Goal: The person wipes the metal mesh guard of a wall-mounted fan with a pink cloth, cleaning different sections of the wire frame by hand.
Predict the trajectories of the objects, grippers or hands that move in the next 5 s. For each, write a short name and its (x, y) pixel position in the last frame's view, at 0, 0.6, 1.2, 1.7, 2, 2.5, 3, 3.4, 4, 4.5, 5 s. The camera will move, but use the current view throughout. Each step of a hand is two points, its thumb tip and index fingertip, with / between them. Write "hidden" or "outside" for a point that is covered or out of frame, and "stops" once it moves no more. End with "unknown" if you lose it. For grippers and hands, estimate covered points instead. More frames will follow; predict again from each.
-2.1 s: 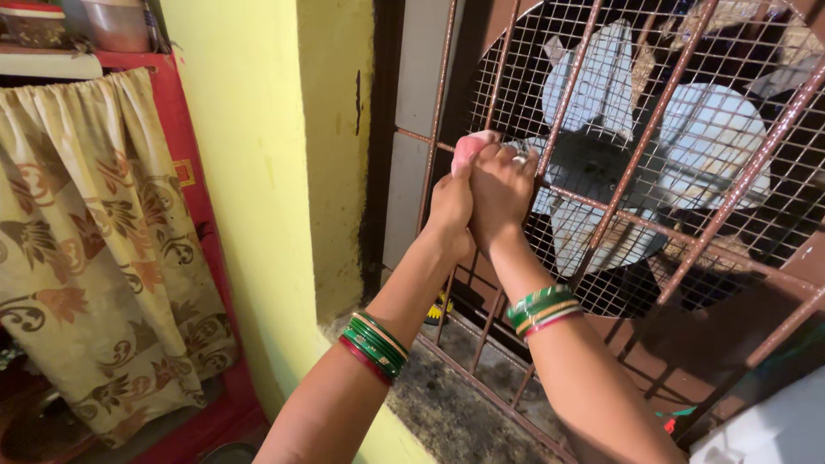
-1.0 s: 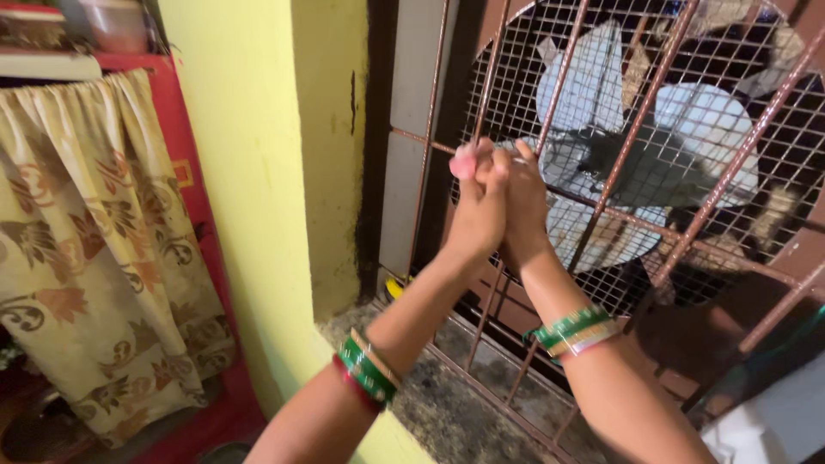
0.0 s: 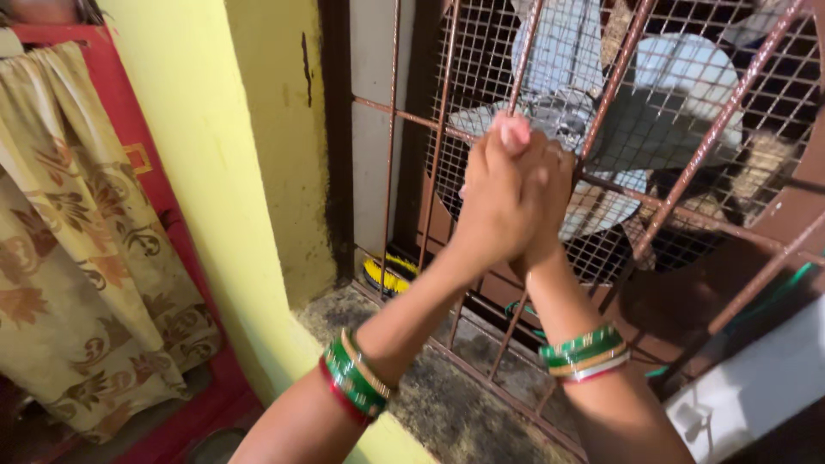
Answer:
pink cloth: (512, 133) (495, 133) (491, 163) (499, 141) (501, 177) (517, 140) (471, 281) (497, 161) (474, 250) (477, 240) (482, 230)
left hand: (538, 173)/(506, 126) (535, 130)/(530, 152) (466, 236)/(439, 159) (512, 178)/(478, 128) (529, 219)/(489, 153) (539, 160)/(470, 100) (481, 292)/(470, 273) (524, 186)/(491, 162) (497, 264)/(470, 243) (502, 249)/(478, 225) (504, 241)/(475, 223)
right hand: (518, 153)/(513, 164) (505, 131)/(503, 161) (473, 239)/(462, 245) (430, 181)/(417, 179) (460, 231)/(449, 225) (505, 128)/(485, 104) (464, 286)/(466, 272) (495, 188)/(481, 181) (467, 246)/(467, 249) (487, 251)/(467, 241) (485, 229)/(477, 230)

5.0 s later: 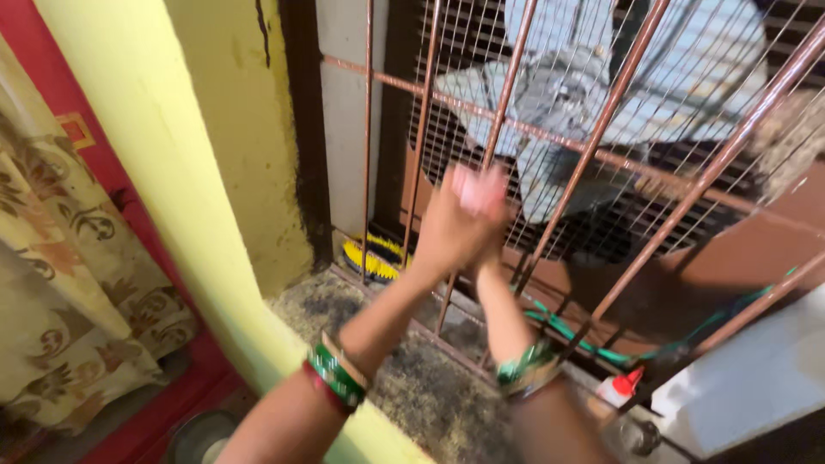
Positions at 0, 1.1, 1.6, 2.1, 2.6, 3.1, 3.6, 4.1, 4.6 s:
pink cloth: (478, 189) (514, 107) (463, 255) (502, 146) (466, 244) (444, 262) (446, 283) (405, 255) (401, 270)
left hand: (507, 205)/(472, 183) (536, 129)/(493, 110) (486, 268)/(463, 248) (531, 167)/(498, 144) (488, 266)/(449, 235) (472, 264)/(437, 273) (461, 306)/(465, 284) (440, 263)/(426, 252) (442, 294)/(432, 277)
right hand: (481, 187)/(471, 187) (493, 153)/(482, 144) (474, 230)/(463, 221) (499, 155)/(477, 149) (460, 244)/(463, 242) (453, 260)/(457, 264) (444, 294)/(456, 276) (438, 253)/(429, 255) (449, 265)/(421, 276)

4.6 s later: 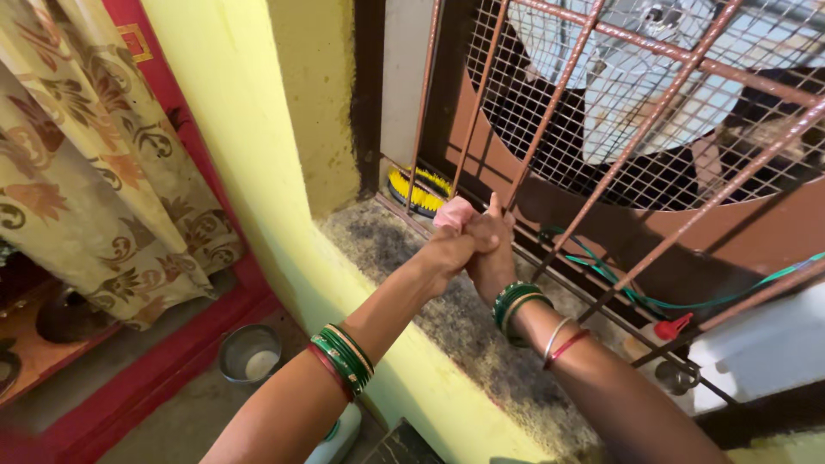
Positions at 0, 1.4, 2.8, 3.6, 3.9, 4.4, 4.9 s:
pink cloth: (454, 214) (440, 174) (493, 205) (563, 69) (515, 196) (572, 58) (509, 203)
left hand: (496, 241)/(485, 224) (494, 176)/(493, 187) (518, 208)/(503, 214) (581, 92)/(553, 60) (524, 203)/(523, 170) (571, 91)/(566, 34) (518, 199)/(512, 185)
right hand: (503, 214)/(475, 222) (478, 176)/(456, 189) (482, 238)/(485, 222) (531, 130)/(531, 112) (485, 229)/(505, 211) (539, 98)/(549, 87) (496, 220)/(509, 212)

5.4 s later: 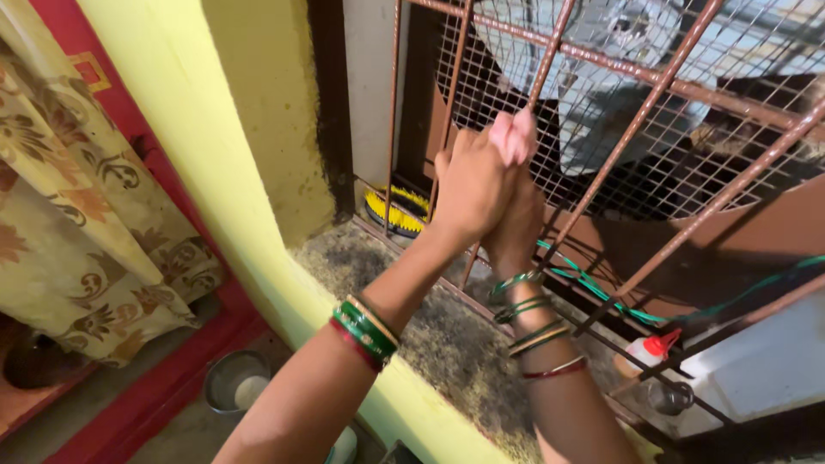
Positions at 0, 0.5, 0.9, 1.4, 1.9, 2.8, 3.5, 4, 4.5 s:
pink cloth: (513, 135) (498, 164) (488, 186) (527, 65) (490, 193) (456, 232) (459, 227) (438, 260) (424, 195)
left hand: (517, 161)/(507, 131) (498, 180)/(492, 173) (493, 204)/(486, 187) (532, 111)/(530, 98) (495, 211)/(491, 188) (455, 230)/(464, 229) (463, 229)/(475, 232) (438, 236)/(449, 262) (425, 199)/(436, 200)
right hand: (481, 167)/(499, 157) (496, 206)/(499, 210) (479, 206)/(486, 201) (515, 119)/(518, 127) (471, 210)/(484, 196) (470, 239)/(469, 247) (467, 261)/(463, 244) (441, 292)/(451, 252) (416, 232)/(427, 221)

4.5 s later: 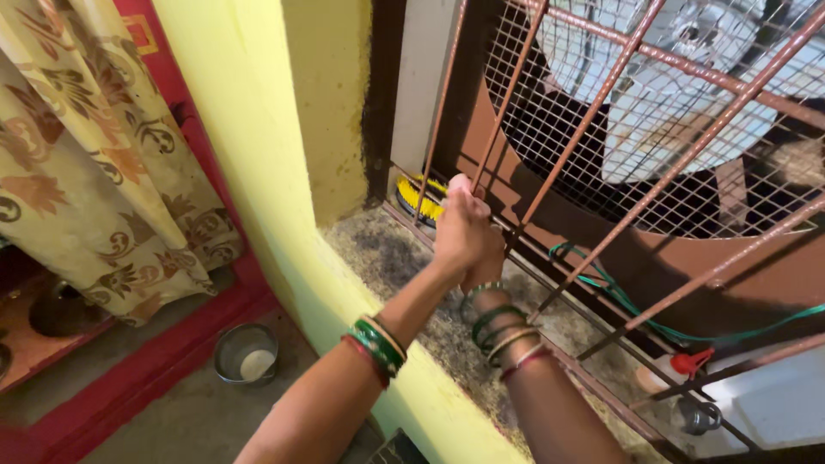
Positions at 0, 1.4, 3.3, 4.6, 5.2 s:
pink cloth: (464, 193) (457, 237) (457, 217) (436, 168) (435, 181)
left hand: (468, 197)/(477, 200) (464, 230)/(475, 229) (465, 214)/(471, 218) (444, 182)/(446, 175) (436, 191)/(435, 181)
right hand: (451, 230)/(463, 220) (467, 251)/(471, 225) (455, 245)/(464, 234) (431, 210)/(442, 211) (448, 208)/(455, 214)

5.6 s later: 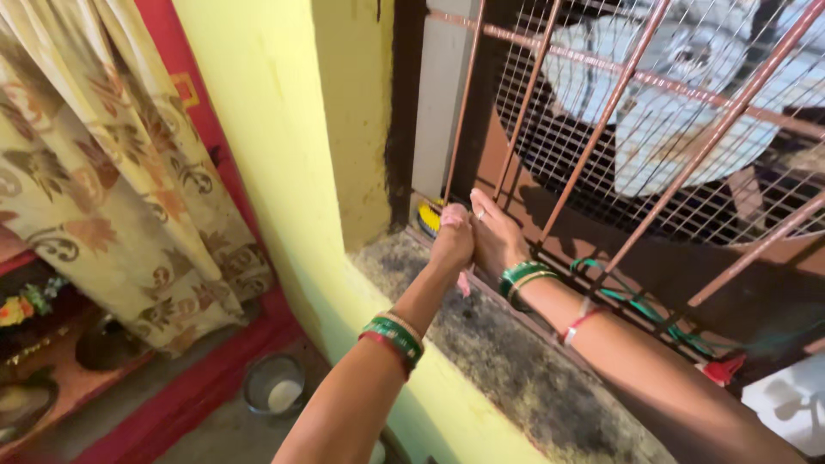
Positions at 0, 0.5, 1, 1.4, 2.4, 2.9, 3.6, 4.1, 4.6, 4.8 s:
pink cloth: (454, 218) (537, 112) (473, 206) (555, 33) (547, 33) (499, 171) (816, 25) (815, 1) (762, 113) outside
left hand: (470, 219)/(463, 214) (563, 141)/(523, 97) (482, 199)/(469, 197) (589, 51)/(552, 57) (560, 55)/(528, 50) (514, 181)/(499, 166) outside/(798, 22) outside/(811, 30) (793, 146)/(801, 90) outside
right hand: (481, 246)/(486, 231) (507, 128)/(520, 85) (497, 220)/(490, 207) (584, 49)/(546, 53) (537, 66)/(529, 72) (506, 178)/(503, 178) (763, 45)/outside (763, 59)/(788, 58) outside outside

